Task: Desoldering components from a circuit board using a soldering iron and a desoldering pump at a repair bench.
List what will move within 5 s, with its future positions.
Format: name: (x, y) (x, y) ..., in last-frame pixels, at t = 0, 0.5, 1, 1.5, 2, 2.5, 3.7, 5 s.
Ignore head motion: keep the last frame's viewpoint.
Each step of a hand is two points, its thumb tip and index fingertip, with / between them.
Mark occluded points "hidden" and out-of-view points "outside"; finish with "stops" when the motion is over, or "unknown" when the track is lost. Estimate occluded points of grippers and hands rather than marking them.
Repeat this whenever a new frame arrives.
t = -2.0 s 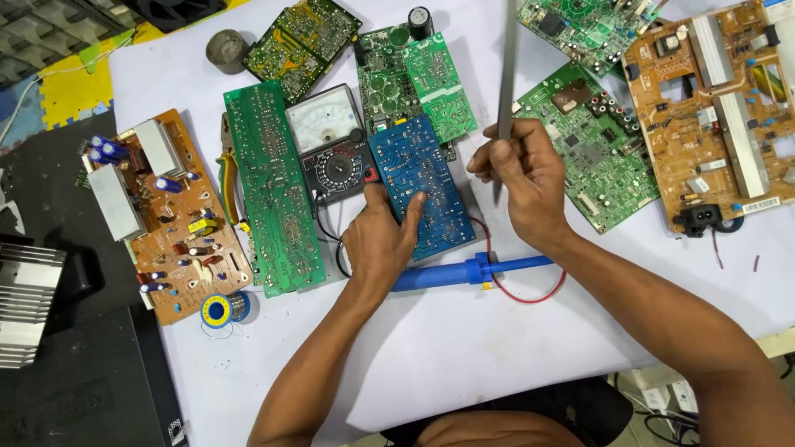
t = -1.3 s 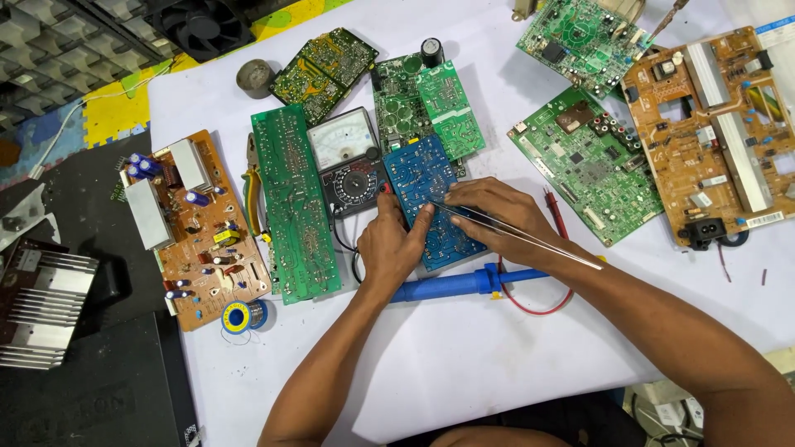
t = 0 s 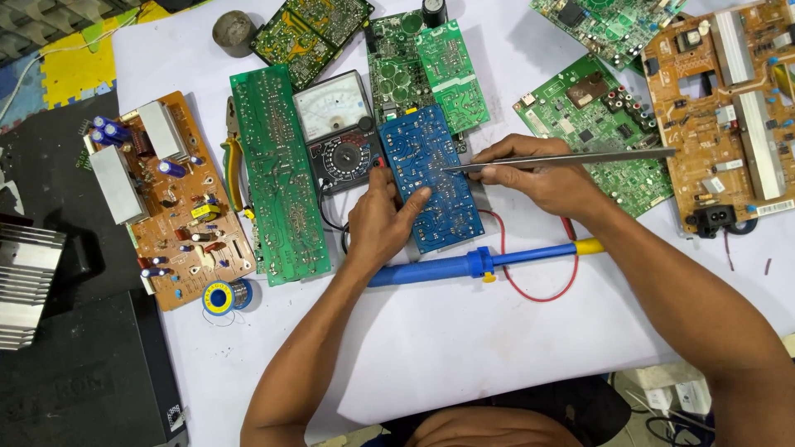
long metal tweezers: (559, 160) (540, 189) (518, 199) (536, 211) (526, 195) (531, 198) (536, 198) (535, 192)
blue and yellow desoldering pump: (479, 263) (467, 266) (361, 223) (351, 202) stops
left hand: (427, 191)/(399, 181) (457, 282)/(460, 254) (376, 239)/(344, 225) (366, 210)/(328, 195) (414, 184)/(395, 180) stops
right hand: (485, 166)/(477, 154) (469, 185)/(464, 177) (455, 184)/(450, 173) (462, 193)/(460, 187) (462, 177)/(458, 168) (463, 181)/(463, 177) (462, 186)/(460, 181) (465, 191)/(461, 185)

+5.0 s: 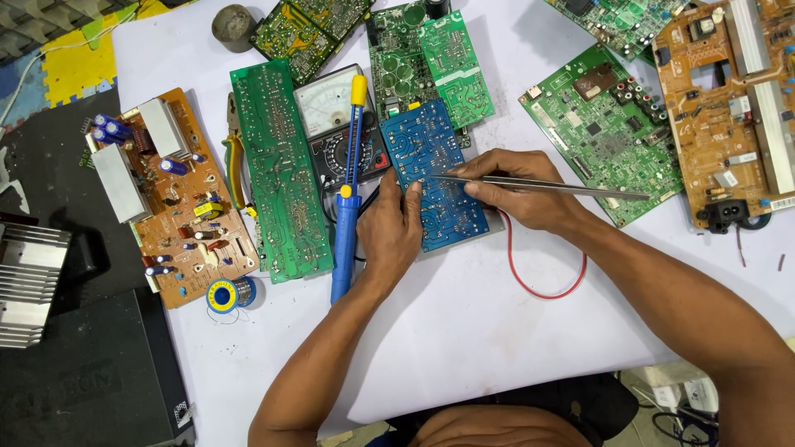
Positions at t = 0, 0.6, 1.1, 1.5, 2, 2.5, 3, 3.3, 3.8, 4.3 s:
long metal tweezers: (539, 186) (536, 187) (527, 187) (535, 186) (551, 184) (543, 190) (548, 191) (541, 196) (543, 197) (556, 185)
right hand: (468, 186)/(464, 180) (464, 187)/(458, 176) (459, 181)/(456, 167) (469, 167)/(469, 161) (474, 179)/(474, 175) (472, 172)/(471, 168) (472, 169)/(475, 169) (468, 168)/(472, 169) (470, 172)/(472, 170) (480, 169)/(477, 167)

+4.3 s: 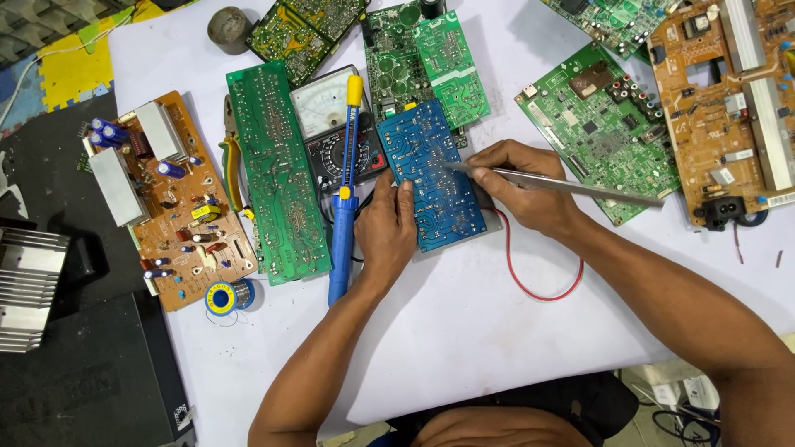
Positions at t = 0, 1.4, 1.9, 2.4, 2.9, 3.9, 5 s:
long metal tweezers: (553, 184) (549, 193) (545, 200) (551, 195) (551, 191) (540, 204) (541, 194)
right hand: (477, 169)/(475, 167) (474, 181)/(477, 176) (472, 191)/(473, 183) (475, 183)/(476, 178) (474, 186)/(478, 180) (466, 193)/(468, 186) (471, 185)/(472, 175)

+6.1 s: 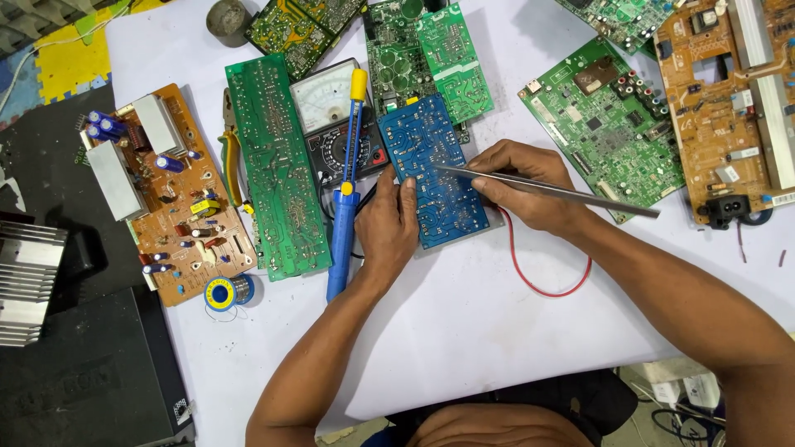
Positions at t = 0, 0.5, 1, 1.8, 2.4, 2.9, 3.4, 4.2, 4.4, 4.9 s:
long metal tweezers: (548, 190) (537, 202) (546, 189) (544, 191) (545, 195) (533, 205) (541, 200) stops
left hand: (408, 182)/(398, 166) (408, 181)/(399, 166) (408, 182)/(399, 167) (408, 182)/(399, 168) (441, 197)/(397, 160) stops

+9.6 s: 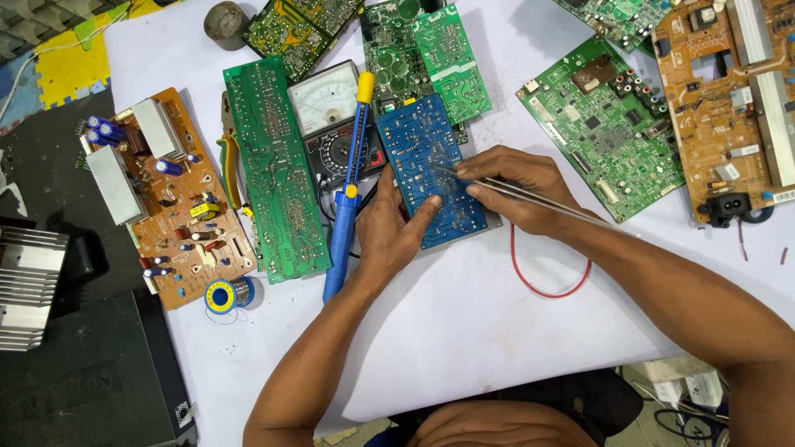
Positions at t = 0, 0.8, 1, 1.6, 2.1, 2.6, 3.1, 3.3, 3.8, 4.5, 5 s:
long metal tweezers: (538, 200) (550, 192) (548, 196) (543, 201) (537, 205) (543, 205) (541, 197) (560, 186) (565, 182) (569, 180) (573, 171)
right hand: (467, 189)/(459, 178) (476, 188)/(472, 180) (476, 186)/(474, 178) (475, 190)/(471, 180) (472, 183)/(468, 172) (475, 191)/(473, 183) (476, 185)/(473, 177) (485, 184)/(482, 176) (487, 188)/(484, 180) (487, 183)/(488, 177) (491, 176)/(492, 171)

